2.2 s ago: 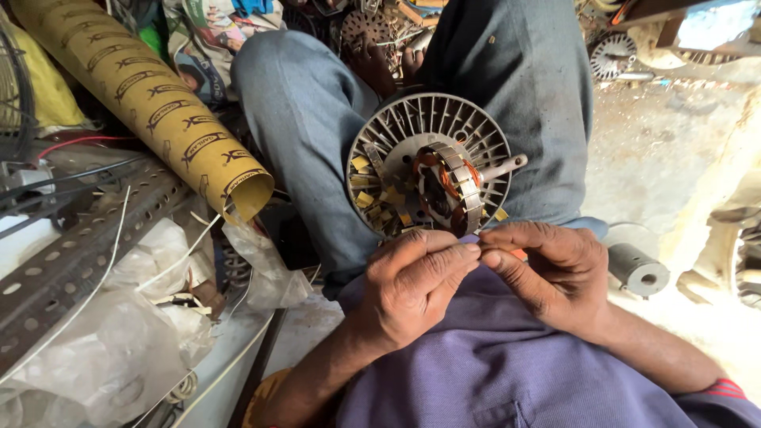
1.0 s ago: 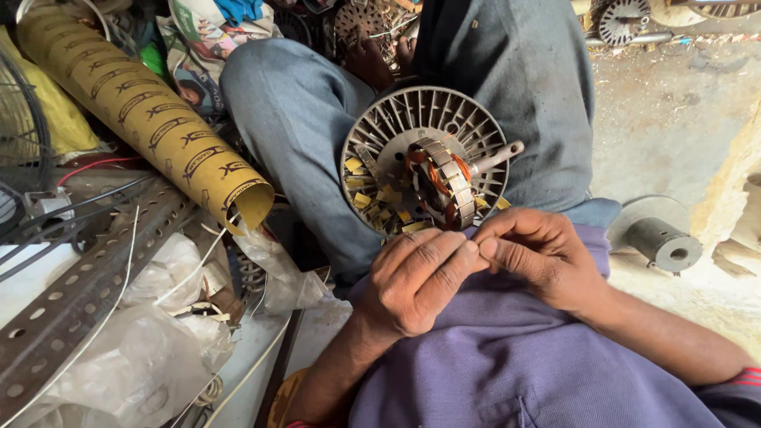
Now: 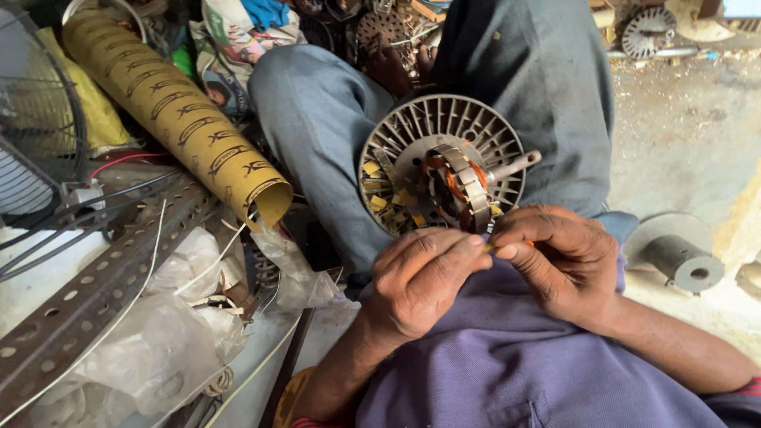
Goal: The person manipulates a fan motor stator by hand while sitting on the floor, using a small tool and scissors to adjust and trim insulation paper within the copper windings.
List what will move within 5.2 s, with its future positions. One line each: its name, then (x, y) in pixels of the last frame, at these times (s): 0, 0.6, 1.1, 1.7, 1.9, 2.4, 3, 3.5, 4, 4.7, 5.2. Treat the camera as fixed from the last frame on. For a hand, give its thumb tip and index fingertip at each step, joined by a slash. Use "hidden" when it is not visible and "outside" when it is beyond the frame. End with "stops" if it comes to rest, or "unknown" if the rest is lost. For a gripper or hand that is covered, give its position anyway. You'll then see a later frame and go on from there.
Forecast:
small yellow insulation paper strip: (490, 248) (439, 175) (448, 200) (468, 201) (468, 200) (466, 198) (464, 195) hidden hidden hidden (378, 202)
left hand: (484, 257)/(475, 237) (431, 185)/(430, 173) (439, 205)/(439, 192) (460, 208)/(460, 194) (461, 205)/(462, 194) (469, 204)/(472, 192) (454, 198)/(454, 188) (466, 196)/(469, 187) (465, 203)/(469, 182) (466, 180)/(453, 182) (374, 203)/(368, 197)
right hand: (502, 248)/(501, 241) (469, 251)/(460, 149) (465, 254)/(495, 174) (467, 252)/(490, 196) (469, 251)/(487, 198) (471, 250)/(494, 192) (471, 255)/(494, 182) (472, 254)/(490, 182) (475, 251)/(491, 178) (474, 250)/(493, 171) (471, 247)/(474, 149)

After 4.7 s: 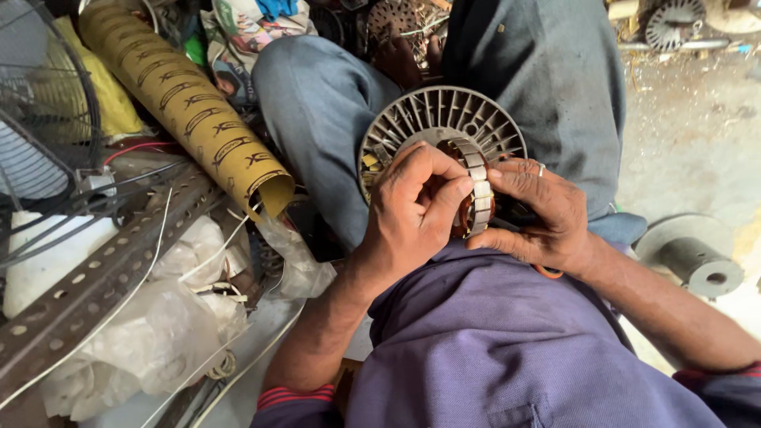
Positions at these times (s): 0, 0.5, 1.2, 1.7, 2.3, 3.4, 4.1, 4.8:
orange-handled scissors: (542, 267) (542, 267) (532, 249) (472, 279) (509, 252) (519, 200) stops
small yellow insulation paper strip: hidden (381, 198) (397, 207) (437, 244) (429, 251) hidden (460, 162) (459, 169)
left hand: (468, 180)/(454, 182) (377, 199)/(371, 192) (391, 213)/(391, 202) (427, 250)/(421, 233) (420, 253)/(418, 240) (485, 243)/(476, 230) (452, 173)/(447, 162) (453, 166)/(441, 154)
right hand: (475, 250)/(497, 171) (473, 246)/(478, 148) (545, 272)/(517, 226) (485, 323)/(464, 257) (529, 285)/(496, 247) (504, 242)/(506, 236) (476, 226)/(482, 162) (481, 231)/(485, 167)

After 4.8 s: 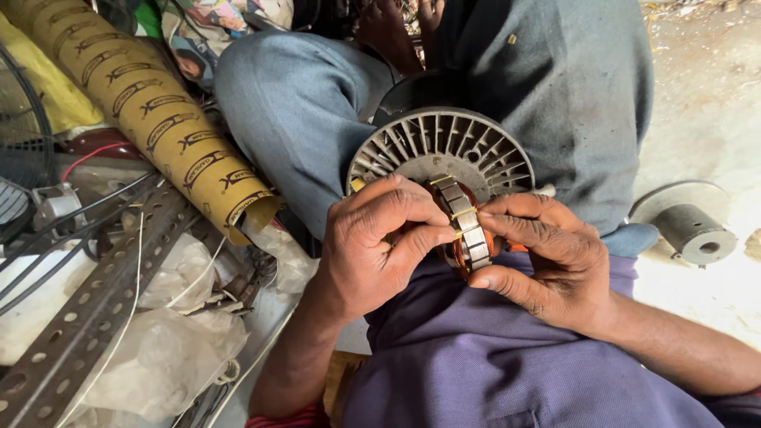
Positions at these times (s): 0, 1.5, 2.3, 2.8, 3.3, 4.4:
fan motor stator with copper windings and shaft: (463, 222) (467, 228) (473, 225) (483, 236) (484, 238) (490, 233)
small yellow insulation paper strip: (459, 233) hidden (468, 260) (444, 285) (468, 267) hidden
left hand: (452, 226)/(439, 215) (458, 268)/(467, 238) (445, 277)/(447, 277) (431, 272)/(430, 278) (461, 277)/(462, 275) (481, 293)/(481, 271)
right hand: (481, 287)/(486, 220) (478, 294)/(493, 221) (485, 271)/(475, 212) (479, 276)/(488, 231) (482, 274)/(496, 228) (485, 266)/(501, 223)

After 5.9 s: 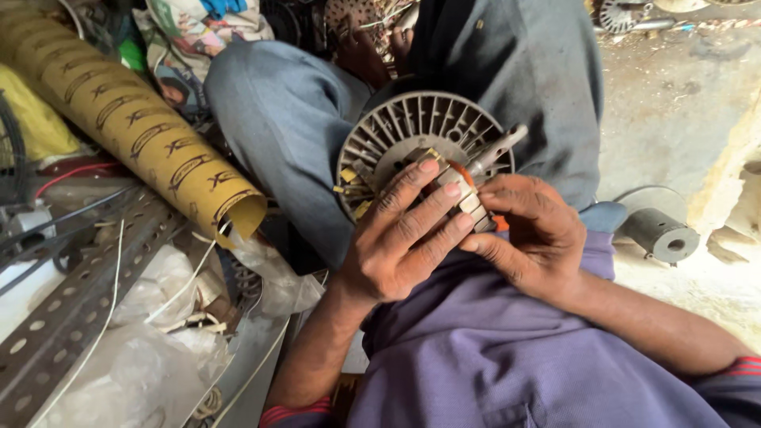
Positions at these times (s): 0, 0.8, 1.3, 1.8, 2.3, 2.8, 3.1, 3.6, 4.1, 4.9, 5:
orange-handled scissors: (501, 222) (501, 222) (495, 267) (505, 253) (549, 238) (549, 238) (549, 238) (549, 238) (501, 270) (471, 273) (478, 274)
small yellow insulation paper strip: hidden hidden (374, 218) (364, 218) hidden hidden hidden hidden (455, 247) (447, 239) (444, 240)
left hand: (460, 227)/(470, 211) (367, 211)/(359, 211) (364, 217)/(359, 202) (355, 218)/(359, 209) (435, 269)/(443, 259) (470, 264)/(478, 245) (478, 263)/(477, 251) (461, 254)/(459, 248) (440, 248)/(415, 214) (438, 241)/(398, 197) (439, 242)/(399, 198)
right hand: (471, 244)/(486, 199) (550, 246)/(505, 215) (533, 281)/(500, 238) (526, 268)/(499, 232) (493, 290)/(482, 264) (495, 265)/(487, 256) (498, 279)/(496, 259) (517, 262)/(506, 234) (524, 282)/(498, 231) (496, 300)/(470, 246) (499, 297)/(472, 245)

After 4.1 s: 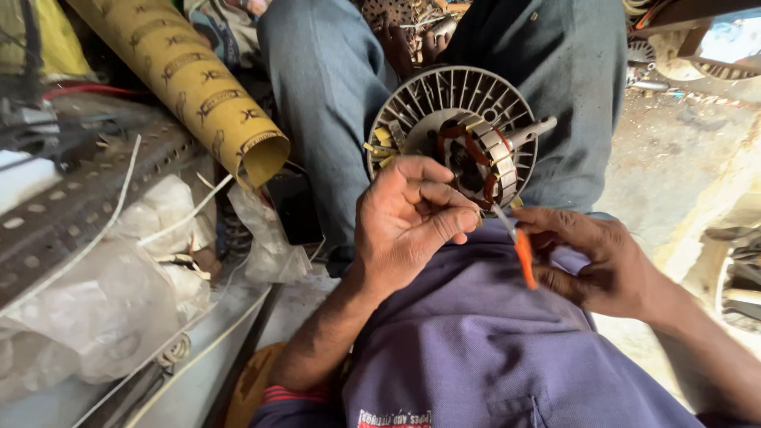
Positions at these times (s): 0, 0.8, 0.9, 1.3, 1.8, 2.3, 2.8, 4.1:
fan motor stator with copper windings and shaft: (479, 160) (479, 160) (479, 160) (479, 160) (479, 160) (479, 160) (488, 165) (503, 158)
orange-handled scissors: (521, 241) (486, 246) (491, 249) (523, 232) (566, 210) stops
small yellow insulation paper strip: (479, 214) (471, 207) (469, 207) (472, 217) (510, 239) (507, 221) (508, 171) hidden
left hand: (465, 213)/(446, 176) (462, 208)/(433, 158) (463, 210)/(434, 159) (464, 219)/(463, 202) (505, 268)/(514, 252) (506, 231)/(502, 219) (493, 175)/(497, 162) (439, 181)/(437, 170)
right hand: (528, 272)/(513, 219) (500, 284)/(485, 228) (503, 282)/(485, 228) (542, 265)/(524, 231) (520, 253)/(514, 234) (514, 239)/(519, 226) (506, 203)/(529, 156) (530, 202)/(554, 149)

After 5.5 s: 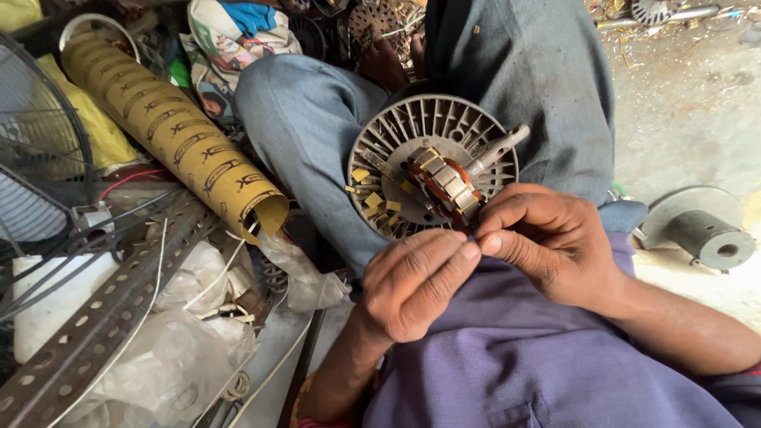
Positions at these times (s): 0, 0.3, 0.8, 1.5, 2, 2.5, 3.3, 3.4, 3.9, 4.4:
orange-handled scissors: (529, 219) (529, 219) (529, 219) (525, 227) (522, 231) (507, 257) (477, 257) (476, 254) (483, 255) (516, 255)
small yellow insulation paper strip: (472, 239) (451, 202) (453, 195) (452, 244) (443, 249) (435, 253) (441, 232) (441, 228) (445, 247) (474, 266)
left hand: (472, 262)/(471, 245) (451, 222)/(448, 214) (445, 223)/(448, 205) (441, 247)/(436, 243) (422, 253)/(428, 250) (425, 261)/(418, 253) (433, 236)/(405, 200) (436, 236)/(408, 199) (432, 245)/(410, 206) (463, 266)/(455, 263)
right hand: (489, 244)/(487, 238) (482, 226)/(488, 194) (477, 226)/(482, 181) (503, 244)/(512, 217) (539, 256)/(513, 215) (527, 297)/(496, 243) (492, 299)/(463, 240) (491, 294)/(463, 238) (492, 287)/(468, 239) (512, 273)/(492, 249)

